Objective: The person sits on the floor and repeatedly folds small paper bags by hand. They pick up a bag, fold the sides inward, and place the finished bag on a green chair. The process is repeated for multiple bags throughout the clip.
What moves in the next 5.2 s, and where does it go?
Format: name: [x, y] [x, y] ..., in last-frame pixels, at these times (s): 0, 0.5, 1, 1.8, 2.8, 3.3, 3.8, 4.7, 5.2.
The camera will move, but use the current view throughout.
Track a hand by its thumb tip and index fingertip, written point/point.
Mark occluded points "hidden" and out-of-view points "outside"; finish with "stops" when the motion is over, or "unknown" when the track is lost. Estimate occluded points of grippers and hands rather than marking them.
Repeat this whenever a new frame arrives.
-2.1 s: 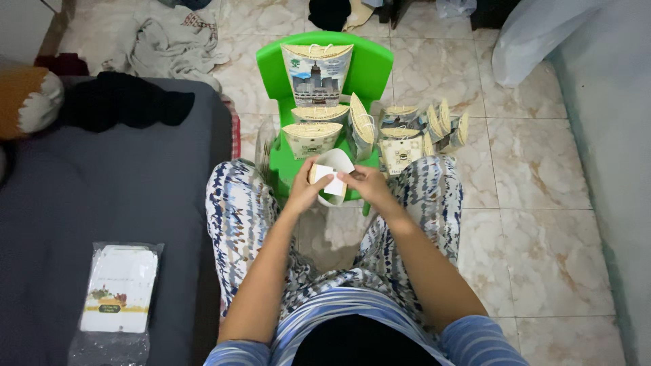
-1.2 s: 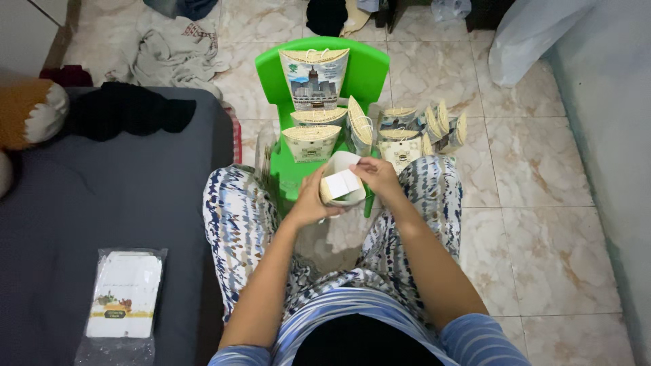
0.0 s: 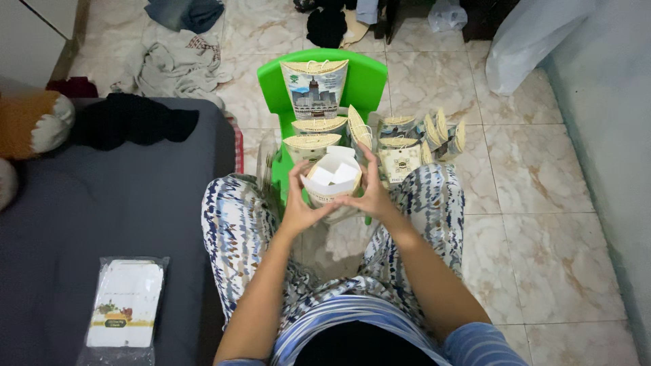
left hand: [336, 203]/[303, 162] [335, 194]/[308, 175] [319, 191]/[313, 177] [313, 181]/[310, 180] [319, 181]/[310, 164] [334, 195]/[315, 165] [344, 201]/[327, 176] [332, 193]/[314, 180] [321, 187]/[312, 173]
right hand: [334, 200]/[361, 144] [330, 194]/[339, 173] [335, 191]/[343, 183] [335, 179]/[341, 172] [334, 176]/[342, 165] [341, 170]/[354, 160] [319, 191]/[338, 171] [334, 185]/[342, 179] [337, 180]/[343, 163]

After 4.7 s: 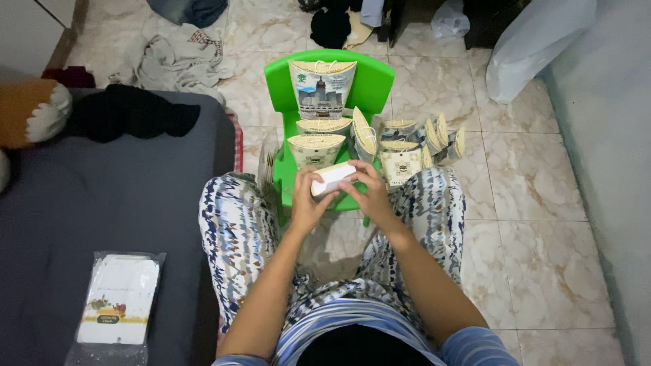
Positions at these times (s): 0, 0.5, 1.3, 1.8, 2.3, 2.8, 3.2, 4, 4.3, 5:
left hand: [337, 193]/[321, 180] [327, 187]/[318, 173] [338, 207]/[326, 175] [333, 201]/[328, 177] [332, 204]/[328, 177] [331, 201]/[323, 173] [327, 197]/[316, 171] [329, 200]/[318, 176] [331, 201]/[319, 177] [332, 195]/[323, 181]
right hand: [340, 186]/[348, 180] [342, 181]/[348, 164] [343, 180]/[355, 176] [348, 181]/[355, 182] [346, 184]/[354, 175] [343, 179]/[356, 175] [344, 181]/[349, 171] [340, 189]/[346, 180] [341, 188]/[354, 162] [338, 193]/[347, 177]

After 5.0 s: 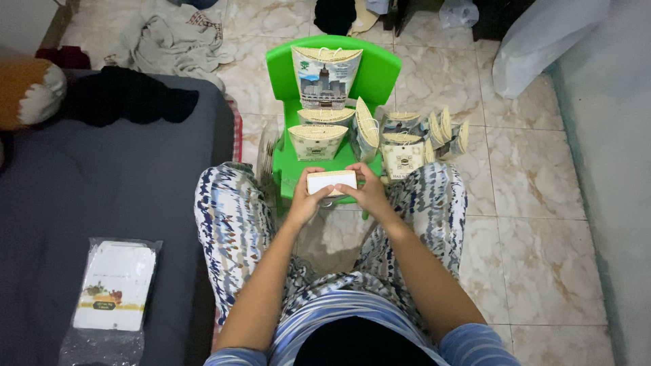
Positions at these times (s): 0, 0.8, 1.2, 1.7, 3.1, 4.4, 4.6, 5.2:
left hand: [331, 188]/[322, 173] [327, 180]/[320, 171] [322, 180]/[317, 172] [321, 197]/[313, 174] [323, 197]/[322, 175] [319, 193]/[305, 168] [312, 189]/[299, 163] [314, 178]/[309, 169]
right hand: [337, 187]/[346, 170] [336, 183]/[344, 168] [363, 160]/[359, 161] [352, 177]/[342, 173] [345, 176]/[346, 166] [339, 185]/[347, 159] [339, 185]/[346, 165] [340, 179]/[345, 169]

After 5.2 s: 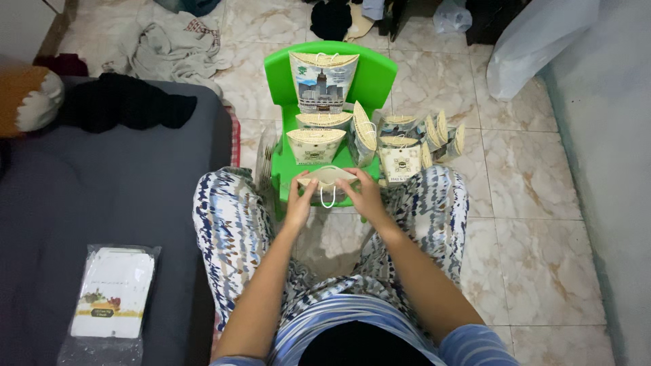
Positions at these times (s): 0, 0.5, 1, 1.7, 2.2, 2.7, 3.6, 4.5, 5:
small cream printed paper gift bag: [327, 181] [328, 186] [328, 186] [328, 184] [325, 186] [332, 200] [336, 198] [340, 199] [341, 197]
left hand: [314, 181]/[308, 172] [314, 182]/[308, 177] [317, 183]/[307, 175] [306, 180]/[306, 170] [326, 190]/[320, 172] [331, 185]/[326, 179] [330, 186]/[326, 181] [332, 188]/[327, 185] [330, 191]/[329, 188]
right hand: [339, 182]/[344, 172] [337, 180]/[344, 174] [336, 181]/[344, 171] [345, 180]/[348, 174] [334, 186]/[335, 182] [338, 179]/[340, 175] [340, 184]/[346, 171] [342, 184]/[339, 185] [342, 180]/[337, 172]

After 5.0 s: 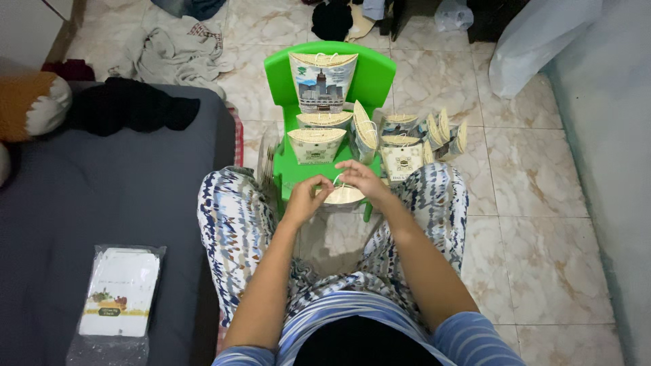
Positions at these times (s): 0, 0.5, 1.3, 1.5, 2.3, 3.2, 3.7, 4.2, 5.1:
left hand: [331, 190]/[330, 187] [337, 208]/[336, 192] [330, 206]/[331, 190] [330, 207]/[331, 190] [320, 194]/[326, 189] [326, 211]/[327, 189] [330, 204]/[327, 183] [332, 189]/[331, 183] [328, 187]/[325, 183]
right hand: [343, 178]/[339, 171] [341, 176]/[343, 171] [347, 205]/[347, 185] [347, 207]/[346, 188] [354, 192]/[346, 184] [351, 210]/[345, 188] [336, 192]/[338, 187] [335, 185]/[337, 178] [335, 187]/[336, 182]

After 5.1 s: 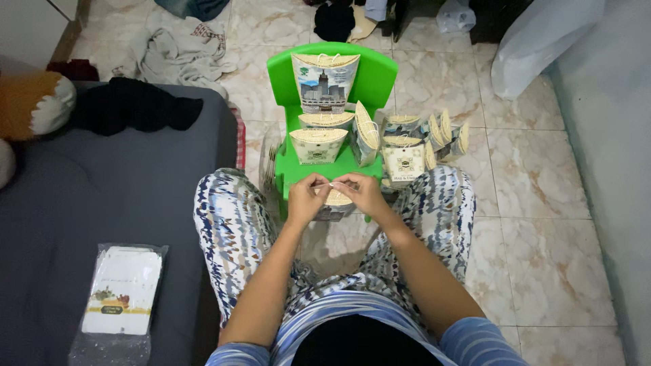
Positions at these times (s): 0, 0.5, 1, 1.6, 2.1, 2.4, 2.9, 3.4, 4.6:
small cream printed paper gift bag: [335, 201] [334, 200] [324, 187] [336, 188] [334, 183] [335, 188] stops
left hand: [328, 186]/[325, 182] [331, 190]/[329, 187] [332, 194]/[330, 190] [329, 191]/[331, 185] [323, 179]/[324, 175] [325, 180]/[325, 175] [323, 192]/[328, 181] [314, 207]/[323, 190] [326, 199]/[326, 189]
right hand: [334, 187]/[335, 181] [337, 190]/[337, 181] [339, 192]/[337, 189] [343, 172]/[344, 161] [346, 172]/[338, 171] [344, 171]/[339, 158] [341, 194]/[340, 178] [344, 200]/[342, 189] [340, 185]/[346, 172]

